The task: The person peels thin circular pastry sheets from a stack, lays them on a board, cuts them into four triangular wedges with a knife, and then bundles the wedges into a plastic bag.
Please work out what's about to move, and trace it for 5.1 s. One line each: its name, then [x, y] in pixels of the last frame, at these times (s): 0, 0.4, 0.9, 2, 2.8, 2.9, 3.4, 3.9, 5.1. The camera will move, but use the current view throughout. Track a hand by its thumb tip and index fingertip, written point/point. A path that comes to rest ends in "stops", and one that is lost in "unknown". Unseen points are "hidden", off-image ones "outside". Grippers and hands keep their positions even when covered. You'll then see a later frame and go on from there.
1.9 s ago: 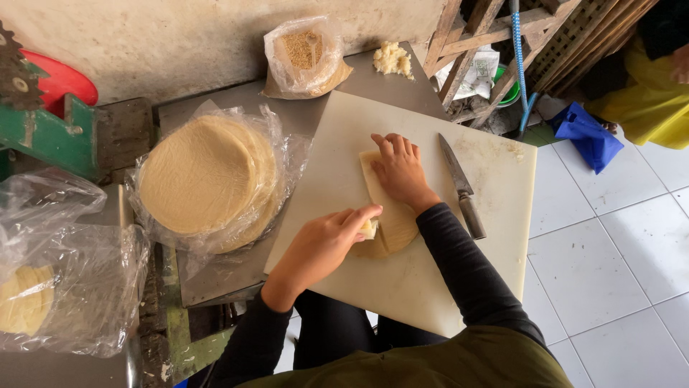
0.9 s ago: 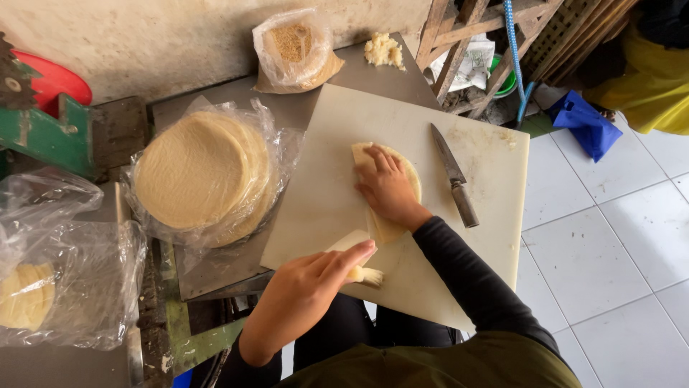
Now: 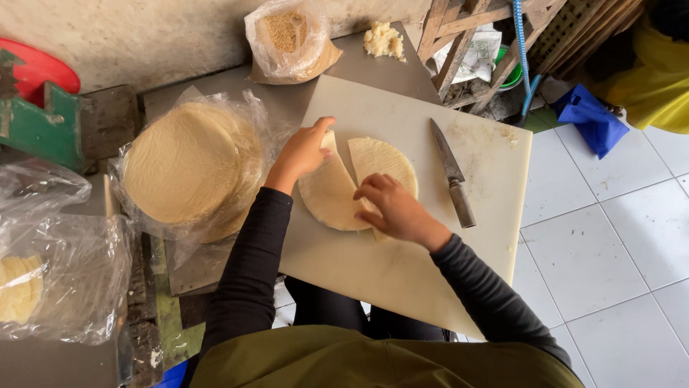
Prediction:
half-round stack of pastry sheets: [328, 189] [326, 183] [326, 183] [323, 185] [322, 242] [320, 244] [323, 251] [321, 238] [385, 187]
left hand: [329, 153]/[329, 120] [357, 240]/[371, 199] [369, 233]/[377, 203] [357, 210]/[354, 181] [338, 299]/[348, 267] [343, 317]/[334, 274] [312, 255]/[265, 228] [295, 250]/[291, 220] [377, 154]/[388, 135]
right hand: [359, 216]/[357, 200] [379, 218]/[378, 201] [374, 222]/[378, 205] [371, 223]/[373, 204] [331, 219]/[321, 191] [330, 219]/[319, 194] [322, 226]/[310, 213] [345, 248]/[345, 231] [395, 209]/[394, 204]

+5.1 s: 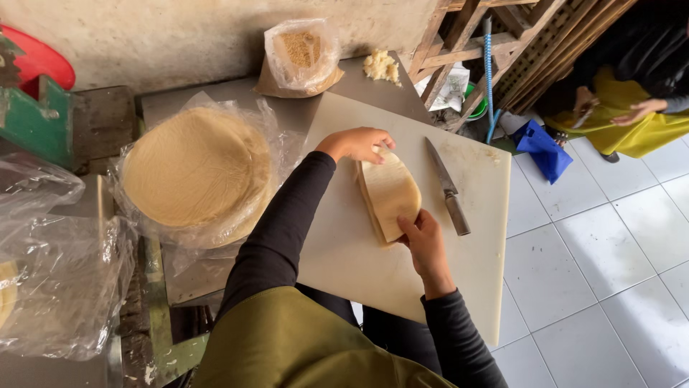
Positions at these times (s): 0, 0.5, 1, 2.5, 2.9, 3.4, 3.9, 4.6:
kitchen knife: [448, 188] [448, 188] [448, 188] [448, 188] [448, 188] [448, 188] [448, 188] [382, 226]
half-round stack of pastry sheets: [390, 195] [389, 200] [390, 199] [372, 211] [367, 209] [364, 190] [367, 203] [371, 204]
left hand: [382, 164]/[391, 147] [376, 169]/[387, 144] [371, 175]/[376, 141] [351, 217]/[354, 188] [335, 214]/[347, 191] [337, 206]/[336, 187] [341, 217]/[324, 191] [354, 217]/[393, 176]
right hand: [402, 216]/[400, 211] [394, 223]/[410, 210] [392, 227]/[417, 209] [407, 218]/[397, 207] [393, 209]/[386, 193] [399, 192]/[391, 187] [409, 186]/[417, 173] [395, 248]/[402, 235]

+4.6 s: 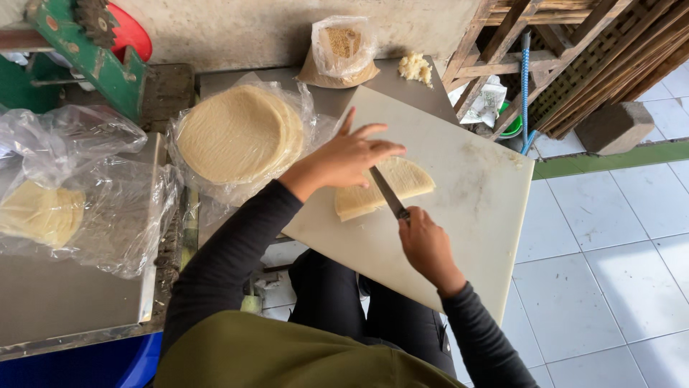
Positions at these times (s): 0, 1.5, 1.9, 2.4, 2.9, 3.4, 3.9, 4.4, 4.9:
kitchen knife: [393, 202] [379, 199] [378, 200] [376, 195] [376, 192] [377, 191] [376, 189] [429, 243] [464, 218]
left hand: [367, 186]/[405, 150] [349, 192]/[400, 167] [342, 193]/[394, 164] [342, 193]/[394, 159] [344, 199]/[397, 159] [343, 196]/[399, 159] [342, 199]/[394, 161] [340, 203]/[392, 163] [395, 171]/[400, 138]
right hand: [401, 220]/[409, 210] [388, 221]/[377, 185] [395, 236]/[384, 201] [395, 227]/[381, 191] [386, 213]/[372, 176] [390, 219]/[379, 183] [393, 223]/[382, 188] [447, 275]/[441, 241] [458, 240]/[453, 238]

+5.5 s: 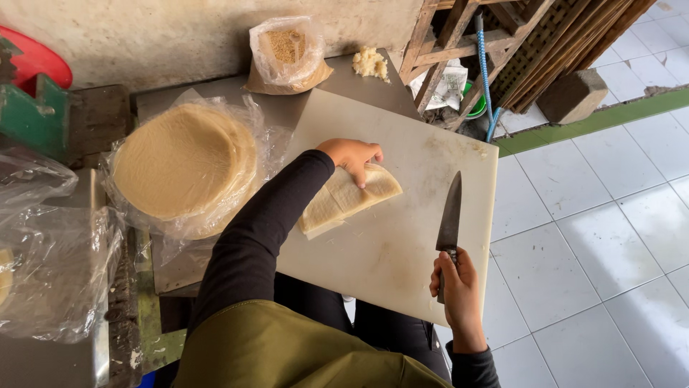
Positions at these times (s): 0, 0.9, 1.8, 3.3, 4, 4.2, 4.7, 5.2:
kitchen knife: [448, 231] [412, 221] [348, 192] [359, 192] [362, 194] [363, 199] [359, 195] [365, 253]
left hand: [358, 187]/[376, 158] [368, 176]/[374, 148] [336, 190]/[392, 175] [337, 184]/[395, 168] stops
right hand: [443, 253]/[437, 251] [415, 251]/[426, 220] [364, 233]/[371, 200] [370, 234]/[372, 198] [370, 234]/[371, 198] [372, 245]/[374, 210] [373, 239]/[373, 203] [387, 303]/[388, 262]

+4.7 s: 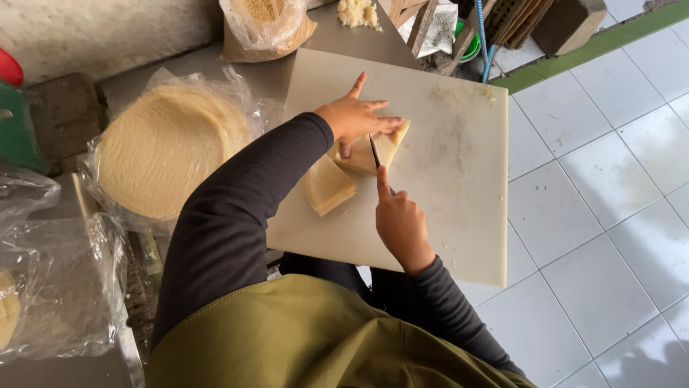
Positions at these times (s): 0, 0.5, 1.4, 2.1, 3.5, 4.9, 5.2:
kitchen knife: [378, 162] [394, 219] [438, 119] [445, 109] stops
stack of pastry wedges: [371, 151] [371, 151] [371, 151] [378, 149] [370, 166] [349, 190] [347, 196]
left hand: [341, 156]/[400, 123] [341, 156]/[400, 125] [367, 153]/[356, 115] [367, 154]/[366, 112] [337, 192]/[309, 169] [331, 213]/[281, 183] [166, 270]/[93, 272]
right hand: [389, 206]/[385, 169] [412, 267]/[409, 227] [438, 150]/[449, 136] [388, 146]/[376, 124] [372, 164]/[337, 140] [358, 190]/[303, 186] [357, 198]/[321, 185]

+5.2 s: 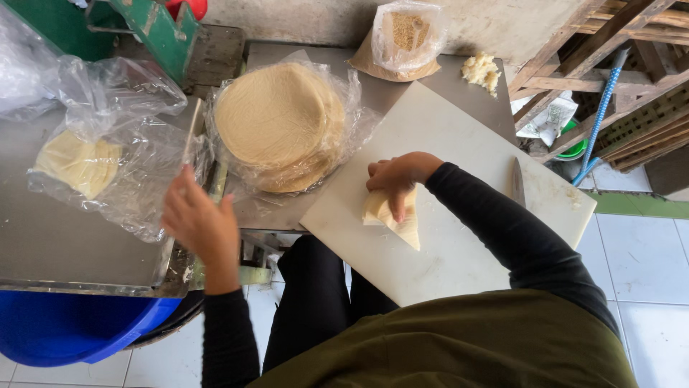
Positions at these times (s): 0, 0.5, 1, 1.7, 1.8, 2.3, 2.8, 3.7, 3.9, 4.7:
stack of pastry wedges: [395, 214] [413, 209] [531, 222] [548, 296] [524, 301] [445, 262] [461, 222] [455, 219] stops
clear plastic bag with pastry wedges: [110, 172] [96, 146] [224, 165] [450, 198] [442, 197] [429, 203] [429, 194] [433, 196] [431, 191] [433, 204]
left hand: [228, 195]/[185, 168] [114, 143]/[125, 138] outside/[119, 11] [487, 226]/[496, 211] [487, 265]/[493, 249] [490, 304]/[497, 283] [474, 271]/[490, 258] [521, 289]/[535, 282] [525, 290]/[539, 282] [424, 147]/[414, 128]
right hand: [403, 220]/[378, 194] [422, 218]/[416, 195] [542, 224]/[529, 191] [565, 303]/[538, 268] [546, 313]/[517, 275] [452, 281]/[448, 266] [464, 235]/[475, 219] [459, 156]/[448, 144] [435, 148]/[428, 140] [403, 187]/[404, 166]

